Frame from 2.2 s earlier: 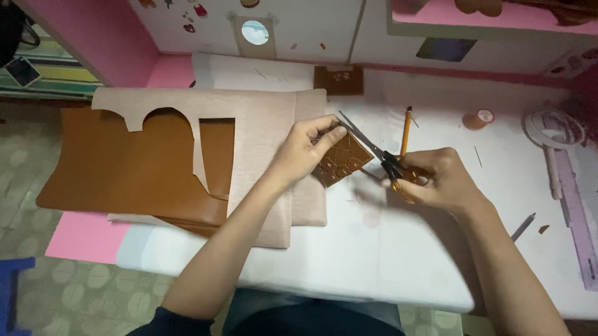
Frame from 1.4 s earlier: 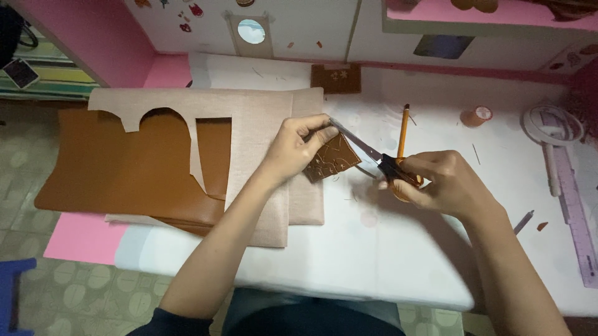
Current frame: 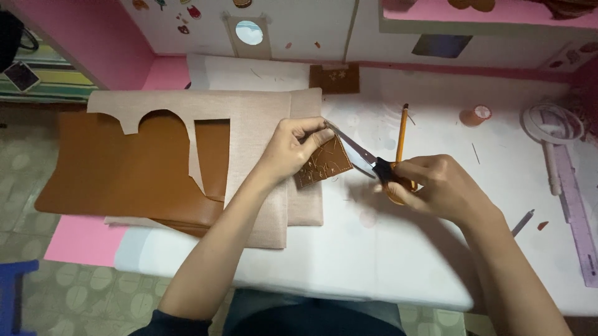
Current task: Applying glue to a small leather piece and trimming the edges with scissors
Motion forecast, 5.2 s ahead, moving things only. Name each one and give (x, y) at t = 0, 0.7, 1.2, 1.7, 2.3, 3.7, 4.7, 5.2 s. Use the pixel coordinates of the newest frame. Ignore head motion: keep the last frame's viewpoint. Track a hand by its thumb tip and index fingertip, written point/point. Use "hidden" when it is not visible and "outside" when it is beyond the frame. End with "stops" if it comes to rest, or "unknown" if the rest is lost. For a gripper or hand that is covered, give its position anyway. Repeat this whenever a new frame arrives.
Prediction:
small stitched brown leather piece: (325, 160) (331, 145) (342, 139) (349, 133) (343, 137) (351, 142) (337, 133) (338, 132)
orange-handled scissors: (377, 165) (433, 117) stops
blue and white sandpaper strip: (360, 161) (360, 161) (367, 162) (432, 110) (356, 174) (362, 168) (333, 185) (344, 148)
left hand: (334, 131)/(333, 143) (330, 130)/(332, 118) (341, 146)/(336, 106) (342, 131)/(337, 122) (351, 126)/(345, 128) (347, 138)/(345, 135) (337, 122)/(342, 121) (339, 125)/(341, 130)
right hand: (392, 182)/(396, 189) (433, 136)/(449, 131) (356, 170)/(363, 148) (426, 128)/(415, 125) (357, 186)/(357, 175) (366, 172)/(356, 185) (346, 203)/(330, 182) (359, 176)/(349, 145)

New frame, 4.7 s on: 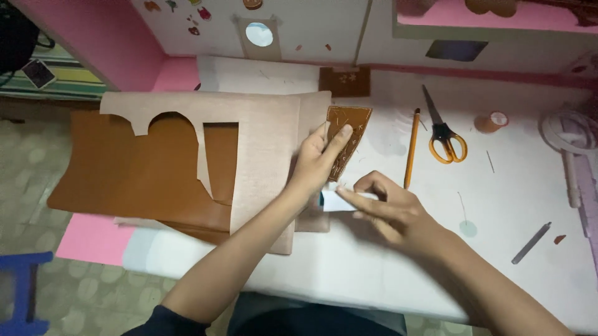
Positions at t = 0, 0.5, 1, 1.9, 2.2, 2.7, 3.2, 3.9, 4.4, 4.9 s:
small stitched brown leather piece: (346, 140) (347, 138) (357, 117) (369, 103) (369, 105) (366, 111) (374, 107) stops
blue and white sandpaper strip: (340, 201) (353, 165) (349, 156) (361, 137) (364, 138) (337, 175) (377, 133) (371, 140) (339, 178) (369, 141)
left hand: (347, 129)/(352, 128) (349, 132)/(350, 136) (360, 108)/(366, 110) (383, 92)/(370, 91) (377, 94)/(369, 110) (376, 102)/(375, 103) (379, 101)/(376, 113) (379, 99)/(375, 109) (383, 96)/(378, 111) (377, 101)/(372, 117)
right hand: (353, 212)/(338, 191) (367, 185)/(358, 154) (370, 185)/(357, 153) (381, 169)/(369, 134) (381, 166)/(371, 133) (376, 179)/(366, 151) (390, 165)/(385, 131) (386, 171)/(377, 138) (365, 194)/(344, 171) (387, 167)/(379, 137)

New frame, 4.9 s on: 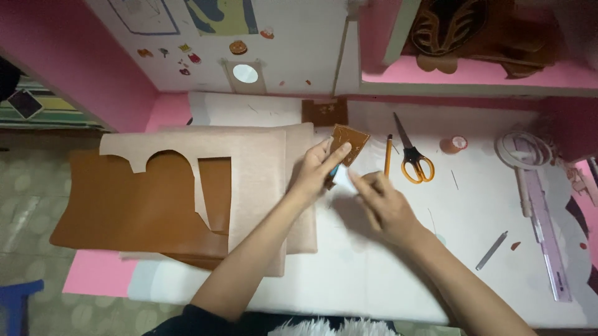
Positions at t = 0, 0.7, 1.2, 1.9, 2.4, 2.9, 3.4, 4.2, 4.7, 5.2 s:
small stitched brown leather piece: (347, 150) (321, 144) (340, 149) (341, 152) (347, 152) stops
blue and white sandpaper strip: (342, 177) (373, 154) (373, 158) (368, 163) (359, 174) (341, 195) (343, 196) (348, 188) (359, 176) (349, 187)
left hand: (345, 146)/(343, 157) (328, 139)/(315, 143) (353, 159)/(332, 149) (363, 162)/(351, 157) (358, 152)/(348, 163) (355, 151)/(342, 170) (355, 150)/(344, 169) (356, 155)/(344, 172) stops
right hand: (359, 196)/(350, 173) (385, 165)/(380, 147) (382, 165)/(378, 158) (371, 169)/(371, 164) (362, 178)/(363, 171) (350, 195)/(349, 192) (350, 192)/(348, 190) (360, 183)/(357, 181) (369, 173)/(367, 172) (360, 182)/(357, 179)

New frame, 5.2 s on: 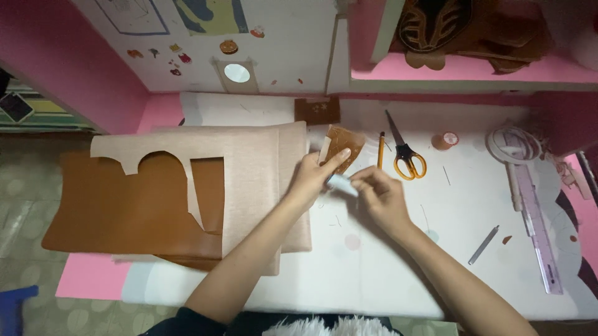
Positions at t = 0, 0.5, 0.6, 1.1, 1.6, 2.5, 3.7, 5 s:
blue and white sandpaper strip: (342, 185) (333, 194) (342, 183) (368, 165) (343, 170) (334, 179) (321, 191) (321, 195)
right hand: (353, 181)/(351, 178) (344, 189)/(341, 190) (356, 179)/(352, 178) (377, 172)/(379, 166) (352, 182)/(352, 176) (341, 196)/(338, 174) (333, 206)/(325, 185) (332, 209)/(324, 188)

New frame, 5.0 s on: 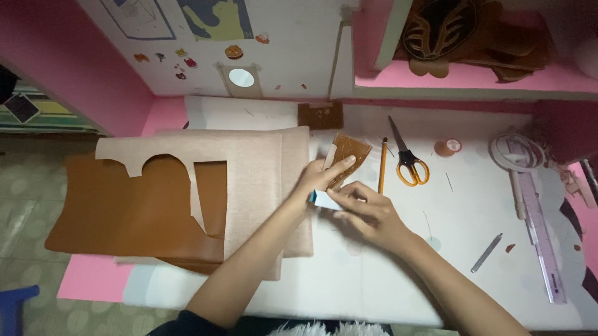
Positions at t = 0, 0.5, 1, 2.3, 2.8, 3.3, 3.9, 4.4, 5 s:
small stitched brown leather piece: (348, 160) (348, 159) (350, 157) (360, 161) (354, 167) (329, 162) (297, 218) stops
blue and white sandpaper strip: (324, 200) (327, 196) (345, 178) (348, 166) (374, 153) (369, 163) hidden hidden hidden
orange pencil: (382, 166) (382, 166) (382, 166) (382, 166) (382, 166) (382, 166) (382, 166) (428, 150) (298, 175)
left hand: (357, 162)/(349, 173) (353, 163)/(345, 175) (357, 160)/(346, 174) (343, 176)/(349, 170) (343, 173)/(358, 157) (323, 145)/(313, 149) (283, 198)/(288, 191) (289, 196)/(297, 190) (303, 194)/(295, 198)
right hand: (335, 214)/(327, 193) (338, 210)/(332, 188) (353, 194)/(350, 171) (360, 186)/(357, 163) (383, 170)/(382, 147) (384, 173)/(380, 168) (347, 193)/(354, 199) (430, 167)/(436, 170) (311, 216)/(316, 218)

